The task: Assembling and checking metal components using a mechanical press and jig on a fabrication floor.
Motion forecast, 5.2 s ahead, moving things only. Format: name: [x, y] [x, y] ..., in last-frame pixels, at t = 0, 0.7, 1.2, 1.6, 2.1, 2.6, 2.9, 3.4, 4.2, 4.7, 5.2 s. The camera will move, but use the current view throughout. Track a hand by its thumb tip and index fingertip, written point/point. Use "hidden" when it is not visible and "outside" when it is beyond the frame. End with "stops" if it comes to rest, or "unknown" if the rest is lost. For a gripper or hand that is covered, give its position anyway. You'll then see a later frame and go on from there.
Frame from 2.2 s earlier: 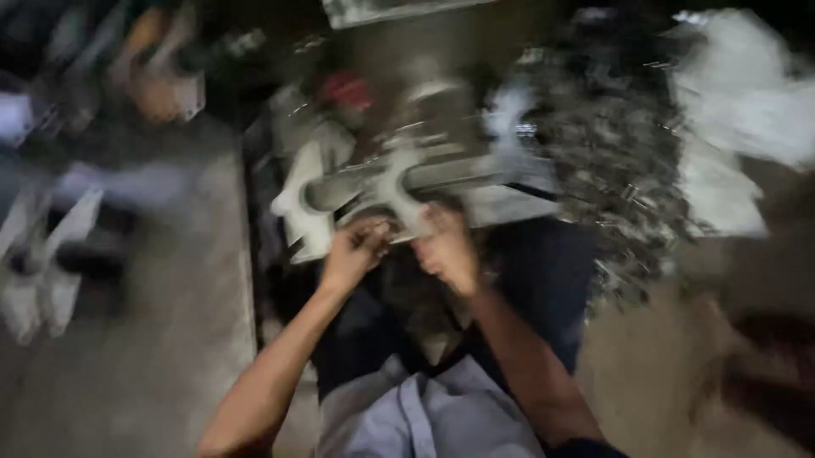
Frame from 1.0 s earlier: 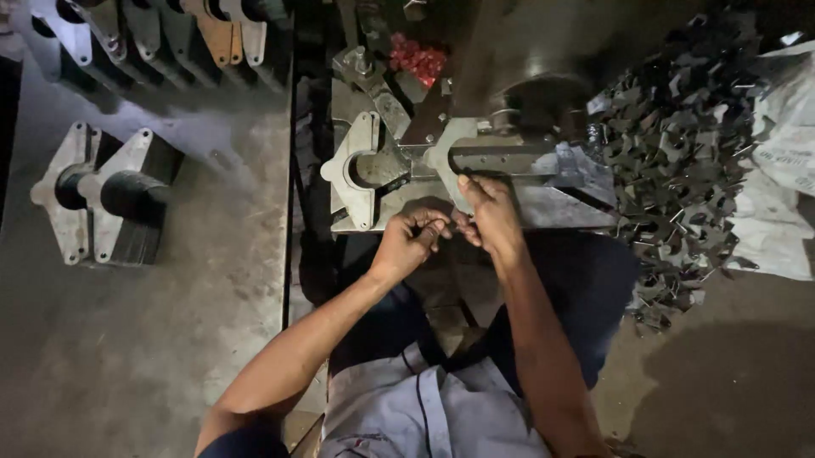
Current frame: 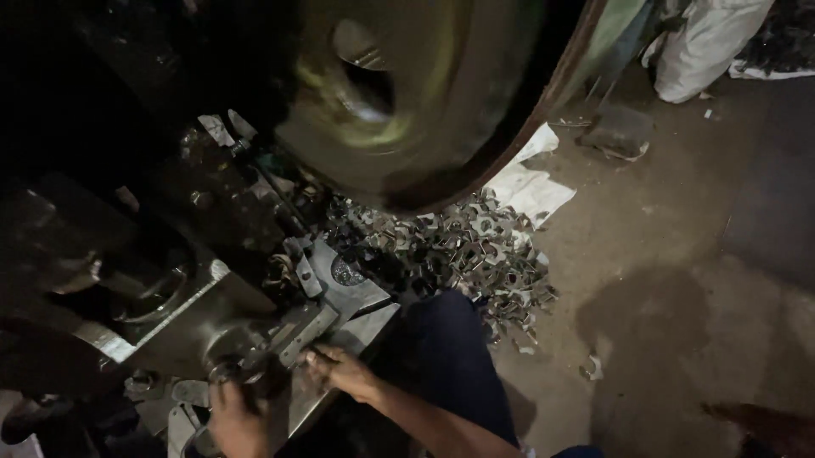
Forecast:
notched grey metal bracket plate: [288, 356] [285, 368] [289, 365] [315, 345] hidden hidden hidden hidden hidden hidden hidden
notched grey metal bracket plate: [178, 430] [178, 430] [190, 443] outside [248, 419] [247, 395] [253, 397] [288, 394] [281, 375] [308, 339] hidden
notched grey metal bracket plate: hidden hidden hidden hidden [197, 453] [197, 453] [197, 453] [197, 453] [197, 453] [215, 438] [292, 373]
left hand: [252, 393]/[241, 382] [287, 403]/[290, 393] [194, 448]/outside outside [236, 423]/[250, 437] [238, 413]/[243, 435] outside [258, 394]/[260, 392] outside/[172, 456] outside [255, 396]/[265, 411]
right hand: [307, 356]/[299, 367] [316, 356]/[299, 357] [317, 367]/[303, 367] [312, 357]/[320, 341] [350, 322]/[342, 331] [282, 400]/[289, 406] [281, 387]/[278, 404] [304, 371]/[287, 377] [297, 368]/[285, 356] [323, 345]/[324, 339] [299, 407]/[302, 415]

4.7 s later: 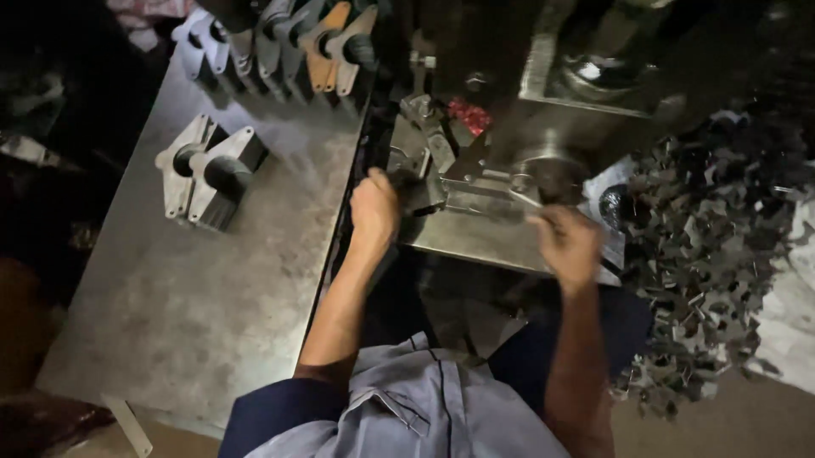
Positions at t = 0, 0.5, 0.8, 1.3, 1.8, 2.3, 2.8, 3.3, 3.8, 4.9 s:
notched grey metal bracket plate: [397, 191] [475, 208] [476, 205] [499, 212] [493, 202] [473, 208] [489, 200] [482, 184] hidden hidden
notched grey metal bracket plate: hidden [381, 196] [381, 196] [381, 196] [381, 196] [381, 196] [397, 176] [382, 173] [414, 181] [473, 200]
left hand: [390, 188]/[379, 187] [464, 198]/[457, 214] [462, 208]/[448, 223] [470, 216]/[472, 196] [480, 215]/[490, 214] [460, 228]/[466, 220] [402, 183]/[400, 176] [391, 176]/[367, 190] [426, 183]/[415, 182] [454, 240]/[454, 226]
right hand: [546, 220]/[550, 218] [482, 238]/[475, 244] [484, 235]/[480, 241] [521, 224]/[507, 225] [497, 241]/[485, 238] [516, 223]/[500, 213] [513, 216]/[544, 196] [531, 202]/[536, 198] [509, 242]/[488, 246] [484, 215]/[476, 232]

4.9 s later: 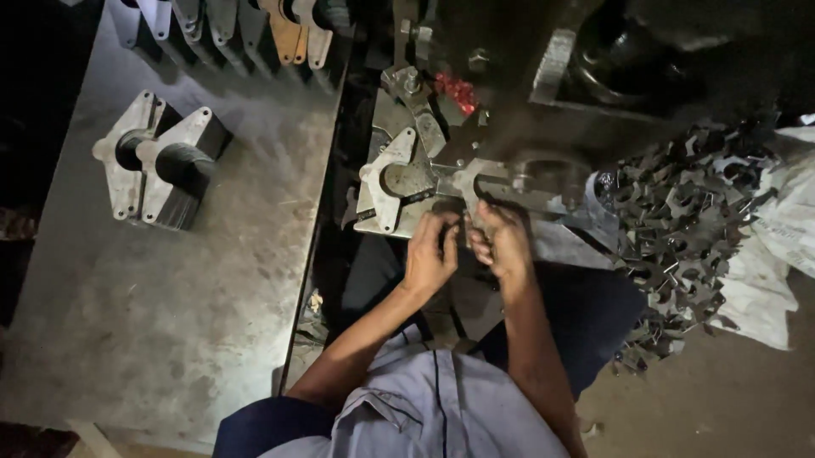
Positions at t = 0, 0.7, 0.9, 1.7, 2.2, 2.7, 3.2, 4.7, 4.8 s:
notched grey metal bracket plate: [467, 183] [479, 200] [477, 199] [502, 192] hidden hidden hidden hidden hidden
notched grey metal bracket plate: [372, 176] [372, 176] [372, 176] [371, 179] [448, 205] [457, 184] [494, 193] [512, 191] [521, 185]
notched grey metal bracket plate: hidden hidden hidden hidden [364, 176] [364, 176] [364, 176] [400, 207] [417, 222]
left hand: [452, 229]/[452, 215] [472, 189]/[476, 177] [466, 206]/[472, 195] [351, 167]/[346, 180] [447, 194]/[442, 212] [442, 198]/[433, 207] [472, 196]/[473, 173] [395, 205]/[384, 218] [416, 214]/[407, 231]
right hand: [483, 203]/[473, 220] [526, 223]/[515, 217] [509, 215]/[498, 205] [533, 200]/[553, 184] [597, 223]/[565, 216] [475, 212]/[470, 216] [526, 201]/[509, 199] [528, 197]/[526, 192] [526, 197]/[530, 189]

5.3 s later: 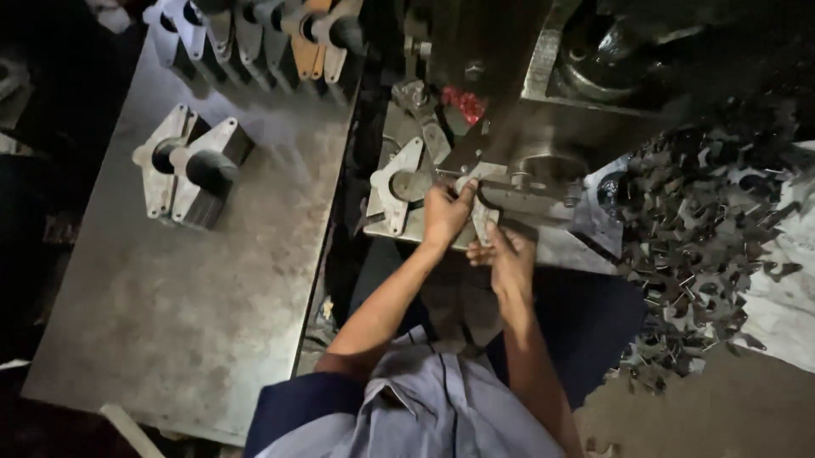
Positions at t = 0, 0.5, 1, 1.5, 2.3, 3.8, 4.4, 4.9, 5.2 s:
notched grey metal bracket plate: [472, 196] [494, 215] [504, 207] [510, 201] hidden hidden hidden hidden hidden
notched grey metal bracket plate: [382, 182] [382, 182] [382, 182] [385, 183] [380, 212] [495, 199] [501, 203] [516, 203] [535, 200]
notched grey metal bracket plate: hidden hidden hidden hidden hidden [384, 186] [384, 186] [387, 204] [423, 222]
left hand: [472, 187]/[464, 207] [470, 224]/[475, 201] [475, 216]/[484, 206] [389, 188]/[370, 202] [361, 191]/[354, 194] [479, 202]/[480, 191] [406, 215]/[399, 183] [365, 189]/[360, 206] [425, 219]/[414, 227]
right hand: [492, 232]/[484, 236] [540, 219]/[502, 224] [523, 225]/[511, 220] [519, 217]/[510, 205] [631, 244]/[615, 233] [538, 213]/[515, 198] [521, 222]/[509, 214] [522, 216]/[551, 194] [540, 208]/[545, 201]

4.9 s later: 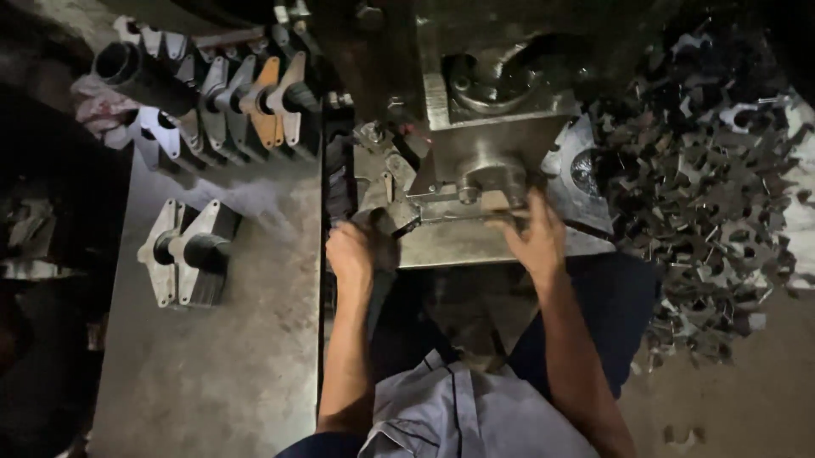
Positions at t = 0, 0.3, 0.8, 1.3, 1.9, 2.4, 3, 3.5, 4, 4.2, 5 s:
notched grey metal bracket plate: [490, 206] [511, 199] hidden hidden hidden hidden hidden hidden hidden hidden hidden
notched grey metal bracket plate: [374, 229] [405, 241] [447, 218] [469, 223] [464, 216] [478, 208] [652, 174] hidden hidden hidden hidden
notched grey metal bracket plate: hidden [359, 221] [359, 221] [359, 221] [359, 221] [367, 209] [372, 230] [449, 213] [444, 208] [442, 210] [482, 214]
left hand: [349, 219]/[348, 236] [405, 238]/[397, 247] [441, 203]/[436, 222] [450, 237]/[444, 216] [433, 229]/[439, 219] [371, 215]/[354, 230] [376, 232]/[371, 240] [447, 219]/[445, 240] [442, 246]/[440, 253] [441, 245]/[437, 240] [460, 228]/[460, 213]
right hand: [499, 217]/[523, 191] [518, 205]/[521, 198] [475, 239]/[467, 244] [522, 214]/[484, 234] [495, 224]/[485, 220] [487, 224]/[505, 202] [616, 207]/[602, 201] [468, 232]/[459, 245] [465, 223]/[459, 239] [467, 219]/[460, 231] [495, 241]/[487, 240]

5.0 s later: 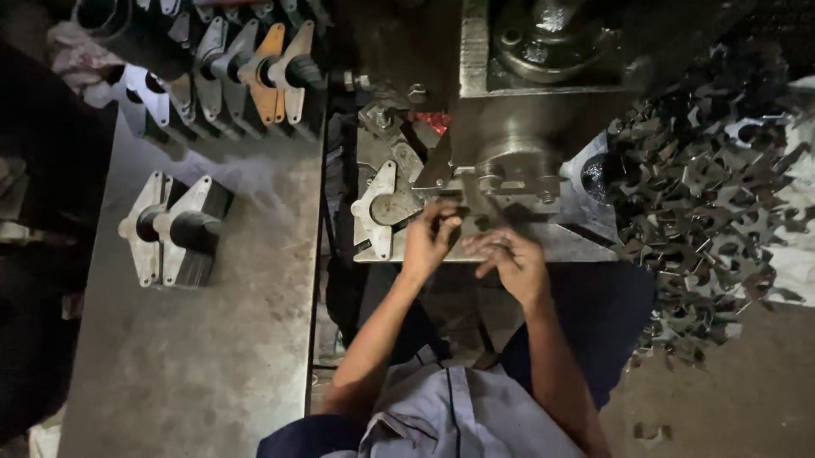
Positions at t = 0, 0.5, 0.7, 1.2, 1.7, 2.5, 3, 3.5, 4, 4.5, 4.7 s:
notched grey metal bracket plate: [481, 210] [478, 206] [485, 206] [601, 205] hidden hidden hidden hidden hidden hidden hidden
notched grey metal bracket plate: [363, 209] [378, 192] [370, 197] [382, 224] [450, 216] [465, 212] [470, 229] [497, 218] [514, 226] hidden hidden
notched grey metal bracket plate: hidden hidden hidden [357, 214] [357, 214] [357, 214] [357, 214] [378, 200] [358, 221] [440, 217] [444, 213]
left hand: [458, 223]/[459, 208] [374, 204]/[343, 193] [365, 201]/[348, 218] [377, 225]/[372, 229] [444, 203]/[442, 224] [453, 213]/[454, 200] [447, 229]/[454, 218] [381, 213]/[355, 204] [358, 230]/[351, 232] [440, 206]/[440, 222] [436, 211]/[434, 231]
right hand: [493, 239]/[484, 237] [499, 221]/[492, 215] [491, 219]/[511, 203] [584, 207]/[577, 211] [470, 240]/[462, 255] [521, 217]/[493, 211] [496, 241]/[485, 233] [503, 234]/[502, 213] [537, 228]/[543, 220] [463, 243]/[452, 251] [464, 230]/[457, 246]

